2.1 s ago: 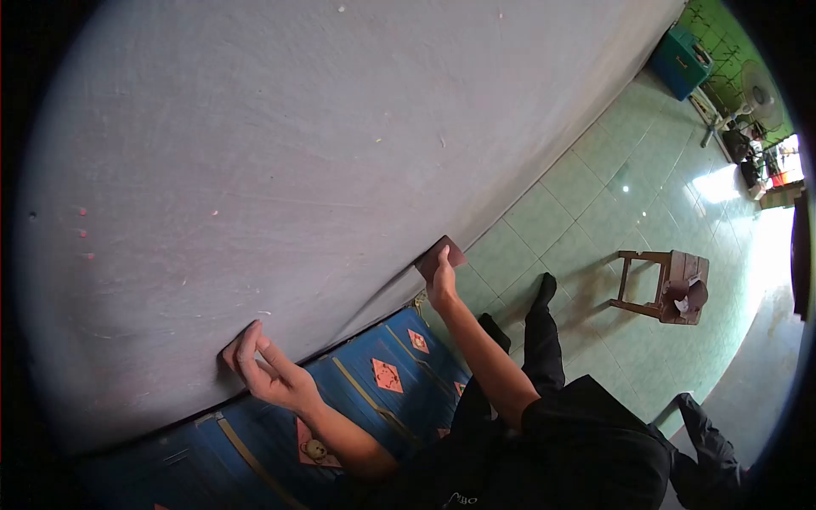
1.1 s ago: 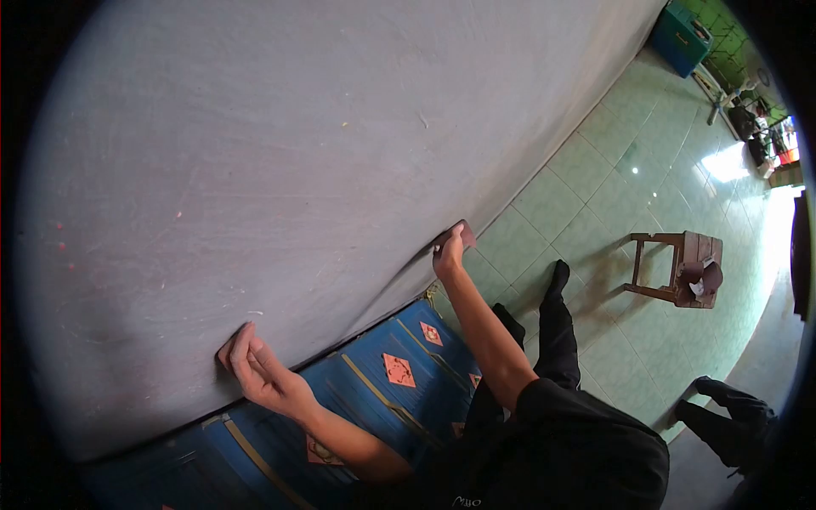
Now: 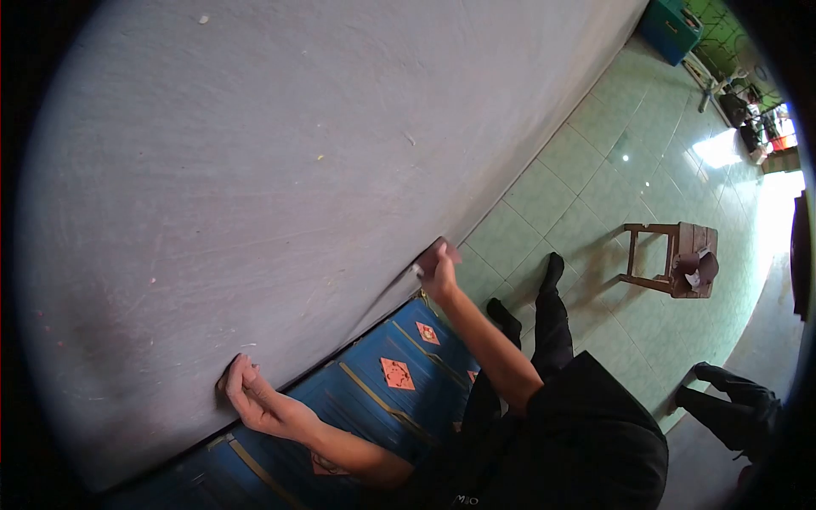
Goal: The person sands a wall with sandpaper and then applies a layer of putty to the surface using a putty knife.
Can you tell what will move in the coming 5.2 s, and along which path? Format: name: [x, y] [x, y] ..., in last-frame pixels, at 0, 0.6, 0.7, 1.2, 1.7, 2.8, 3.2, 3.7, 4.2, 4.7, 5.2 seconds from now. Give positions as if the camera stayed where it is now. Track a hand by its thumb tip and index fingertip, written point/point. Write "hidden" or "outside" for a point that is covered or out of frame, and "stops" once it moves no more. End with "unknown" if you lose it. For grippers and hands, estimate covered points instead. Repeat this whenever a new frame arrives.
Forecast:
brown sandpaper sheet with white backing: [436, 256] [445, 241] [440, 248] [449, 236] [441, 239] [450, 235] [441, 242] [435, 243] [440, 241] [440, 242] [435, 252]
left hand: [243, 371]/[242, 354] [246, 368]/[242, 352] [255, 366]/[252, 349] [284, 347]/[280, 333] [286, 331]/[275, 319] [290, 319]/[278, 309] [292, 315]/[277, 309] stops
right hand: [442, 238]/[427, 237] [458, 223]/[442, 221] [450, 228]/[433, 230] [460, 216]/[450, 222] [456, 216]/[439, 218] [455, 213]/[458, 221] [453, 218]/[448, 227] [444, 221]/[443, 230] [444, 228]/[440, 230] [450, 220]/[442, 230] [444, 233]/[432, 239]

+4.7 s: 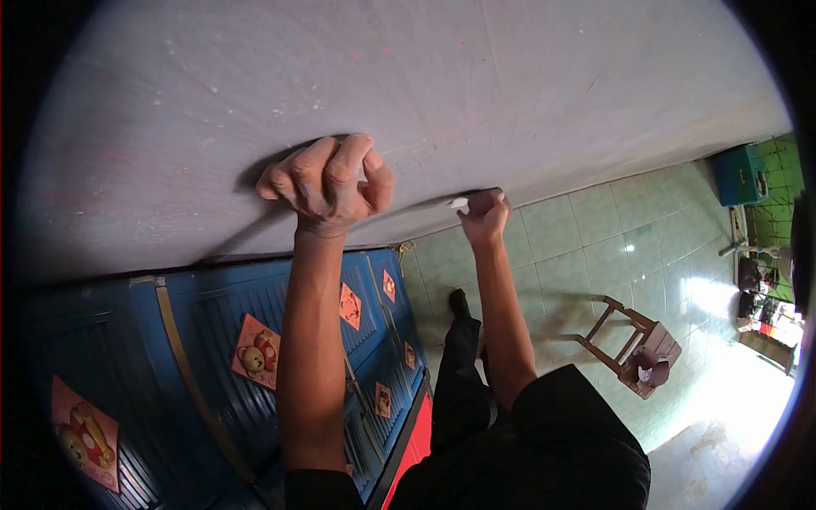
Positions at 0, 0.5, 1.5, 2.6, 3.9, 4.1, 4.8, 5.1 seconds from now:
brown sandpaper sheet with white backing: [478, 201] [472, 206] [479, 204] [475, 204] [481, 203] [488, 197] [492, 194] [493, 193]
right hand: [497, 189]/[487, 192] [491, 194]/[478, 193] [499, 182]/[485, 171] [494, 189]/[478, 177] [500, 187]/[486, 184] [505, 185]/[492, 175] [512, 176]/[491, 167] [505, 177]/[491, 167]

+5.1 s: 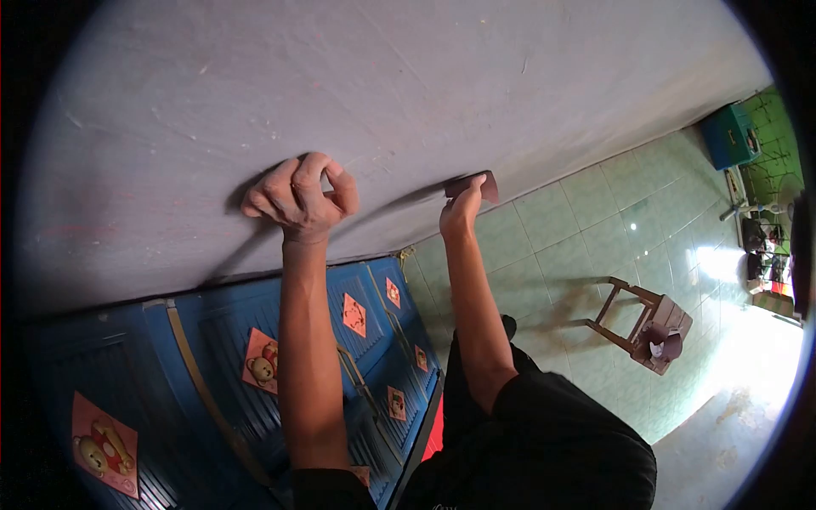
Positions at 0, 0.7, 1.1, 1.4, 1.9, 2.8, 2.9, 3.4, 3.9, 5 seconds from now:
brown sandpaper sheet with white backing: [471, 187] [463, 193] [473, 190] [476, 189] [468, 189] [480, 189] [478, 187] [482, 185] [488, 179] [477, 182]
right hand: [478, 171]/[466, 163] [479, 176]/[464, 169] [486, 174]/[469, 168] [487, 174]/[475, 167] [482, 174]/[470, 166] [492, 170]/[474, 160] [491, 169]/[475, 157] [492, 167]/[477, 159] [499, 161]/[481, 152] [494, 163]/[470, 155]

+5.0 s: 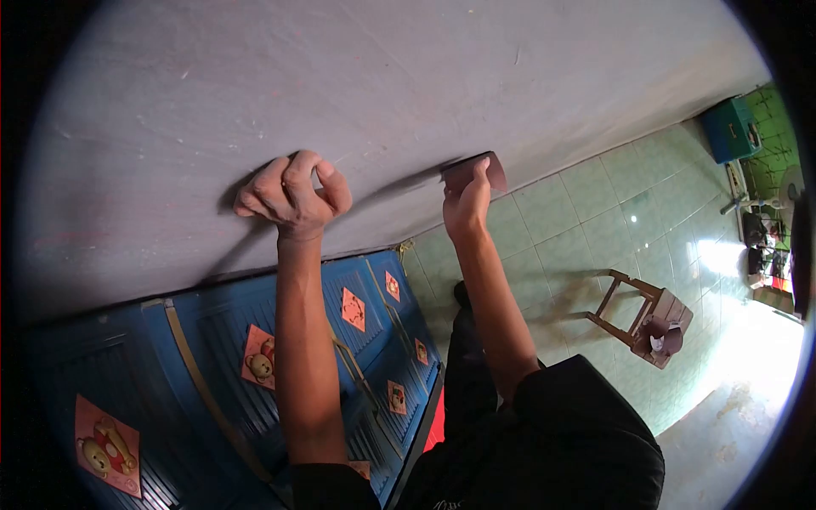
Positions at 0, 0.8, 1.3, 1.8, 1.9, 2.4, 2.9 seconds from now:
brown sandpaper sheet with white backing: [473, 175] [475, 187] [477, 188] [485, 184] [483, 185] [452, 200] [435, 207]
right hand: [491, 156]/[466, 147] [488, 171]/[475, 164] [493, 174]/[478, 168] [493, 171]/[481, 166] [497, 171]/[483, 169] [463, 185]/[453, 184] [447, 195]/[447, 195]

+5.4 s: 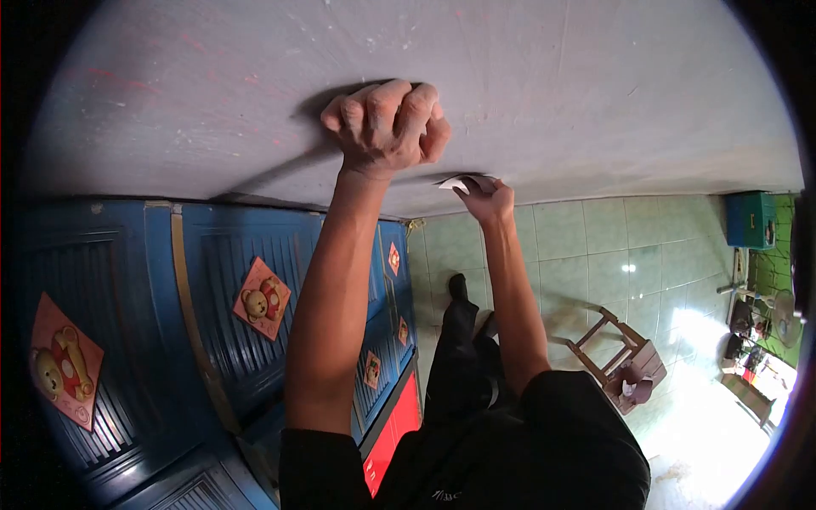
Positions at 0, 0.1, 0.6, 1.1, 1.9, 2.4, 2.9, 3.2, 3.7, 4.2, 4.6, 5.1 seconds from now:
brown sandpaper sheet with white backing: [469, 185] [474, 187] [507, 161] [488, 132] [452, 123] [447, 61] hidden hidden hidden hidden hidden hidden
left hand: [424, 108]/[426, 101] [427, 104]/[426, 97] [433, 104]/[428, 93] [273, 189]/[258, 175] [237, 174]/[194, 173] [224, 182]/[189, 178] [218, 185]/[186, 178] stops
right hand: [492, 178]/[477, 162] [491, 176]/[476, 163] [484, 166]/[508, 134] [464, 151]/[477, 104] [423, 160]/[441, 107] [420, 114]/[424, 33] unknown

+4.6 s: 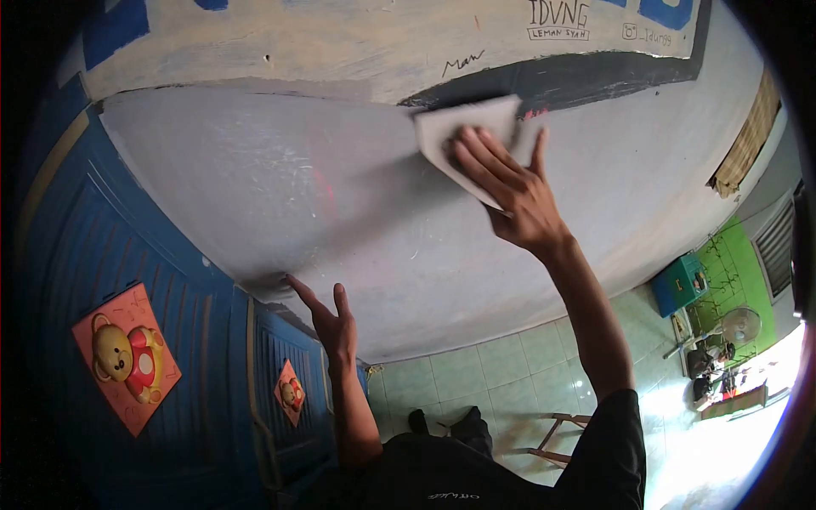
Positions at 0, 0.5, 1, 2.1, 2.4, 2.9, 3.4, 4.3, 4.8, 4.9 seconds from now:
brown sandpaper sheet with white backing: [467, 143] [455, 121] [508, 161] [460, 199] [441, 143] [433, 117] [426, 124] [427, 108] [396, 126] [389, 171]
left hand: [338, 282]/[288, 275] [342, 281]/[293, 272] [346, 277]/[295, 271] [356, 280]/[296, 270] [355, 282]/[296, 270] stops
right hand: [492, 189]/[458, 143] [487, 176]/[447, 125] [523, 208]/[501, 158] [455, 233]/[448, 186] [433, 200]/[429, 139] [423, 184]/[418, 118] [410, 195]/[413, 124] [410, 181]/[417, 102] [373, 188]/[385, 117] [374, 219]/[382, 165]

